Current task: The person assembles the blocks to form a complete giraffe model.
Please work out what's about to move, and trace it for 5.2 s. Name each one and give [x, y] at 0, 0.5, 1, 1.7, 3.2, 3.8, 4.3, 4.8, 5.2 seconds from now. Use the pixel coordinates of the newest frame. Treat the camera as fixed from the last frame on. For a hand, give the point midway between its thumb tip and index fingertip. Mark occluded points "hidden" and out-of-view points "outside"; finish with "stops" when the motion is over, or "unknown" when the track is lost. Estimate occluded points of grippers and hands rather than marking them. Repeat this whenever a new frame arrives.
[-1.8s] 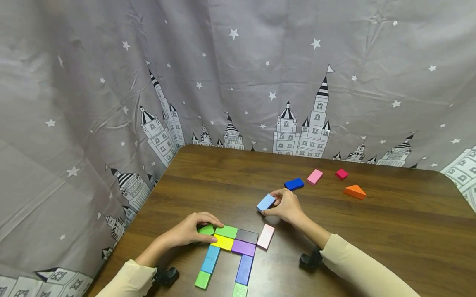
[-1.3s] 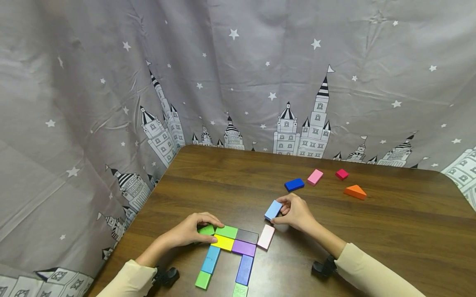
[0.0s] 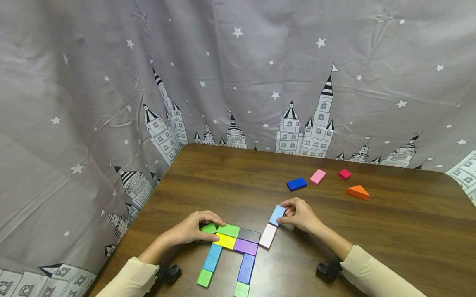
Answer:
dark blue rectangular block: [297, 184] [297, 184] [297, 184] [297, 184] [296, 183] [294, 185] [288, 194] [285, 199] [285, 199]
right hand: [270, 214] [269, 215] [268, 215] [283, 194] [288, 185] [287, 186] [281, 195] [279, 200] [278, 200]

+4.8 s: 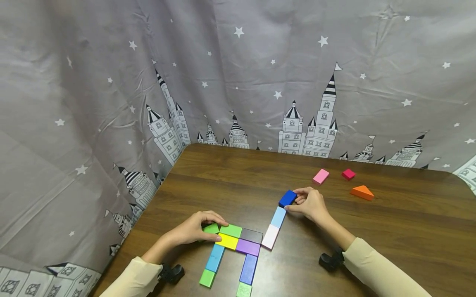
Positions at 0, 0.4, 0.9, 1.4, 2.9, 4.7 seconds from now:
right hand: [281, 200] [281, 200] [280, 199] [281, 199] [312, 180] [312, 180]

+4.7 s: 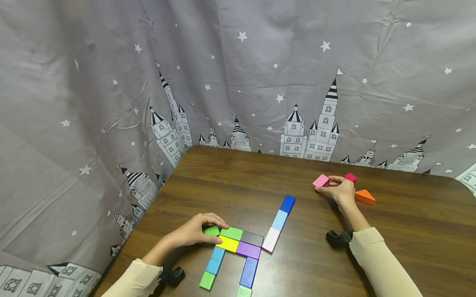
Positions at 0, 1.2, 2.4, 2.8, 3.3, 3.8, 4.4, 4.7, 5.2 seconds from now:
bright pink rectangular block: [321, 181] [302, 187] [297, 188] stops
right hand: [313, 183] [295, 188] [291, 187] [289, 187] [289, 188] [289, 188] [301, 177] [317, 168] [338, 168]

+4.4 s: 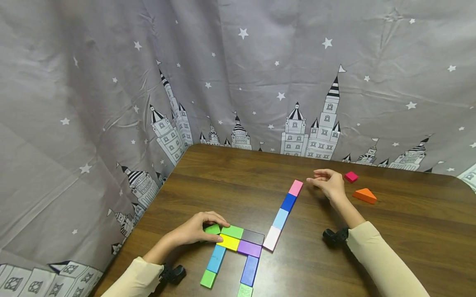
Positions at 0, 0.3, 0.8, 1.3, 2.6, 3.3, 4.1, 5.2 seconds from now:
small red square block: [352, 177] [352, 177] [352, 177] [352, 177] [350, 176] [333, 171] [312, 174] [306, 177]
right hand: [302, 175] [318, 167] [340, 167] [345, 174] [343, 178] [324, 173] [305, 176] [299, 178]

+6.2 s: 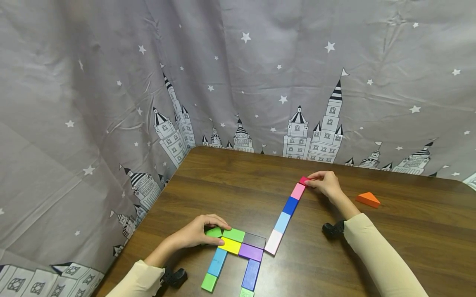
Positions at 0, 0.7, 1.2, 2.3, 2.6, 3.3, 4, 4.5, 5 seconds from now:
right hand: [298, 180] [297, 180] [297, 181] [334, 175] [348, 180] [358, 194] [358, 197] [358, 196] [352, 192]

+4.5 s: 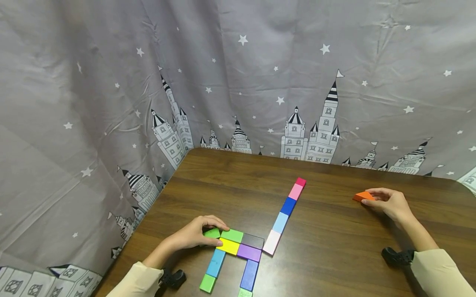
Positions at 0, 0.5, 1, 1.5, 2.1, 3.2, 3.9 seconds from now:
orange triangular block: [364, 196] [358, 193] [345, 190] [328, 186] [315, 186] stops
right hand: [355, 196] [349, 192] [336, 189] [318, 186] [307, 186] stops

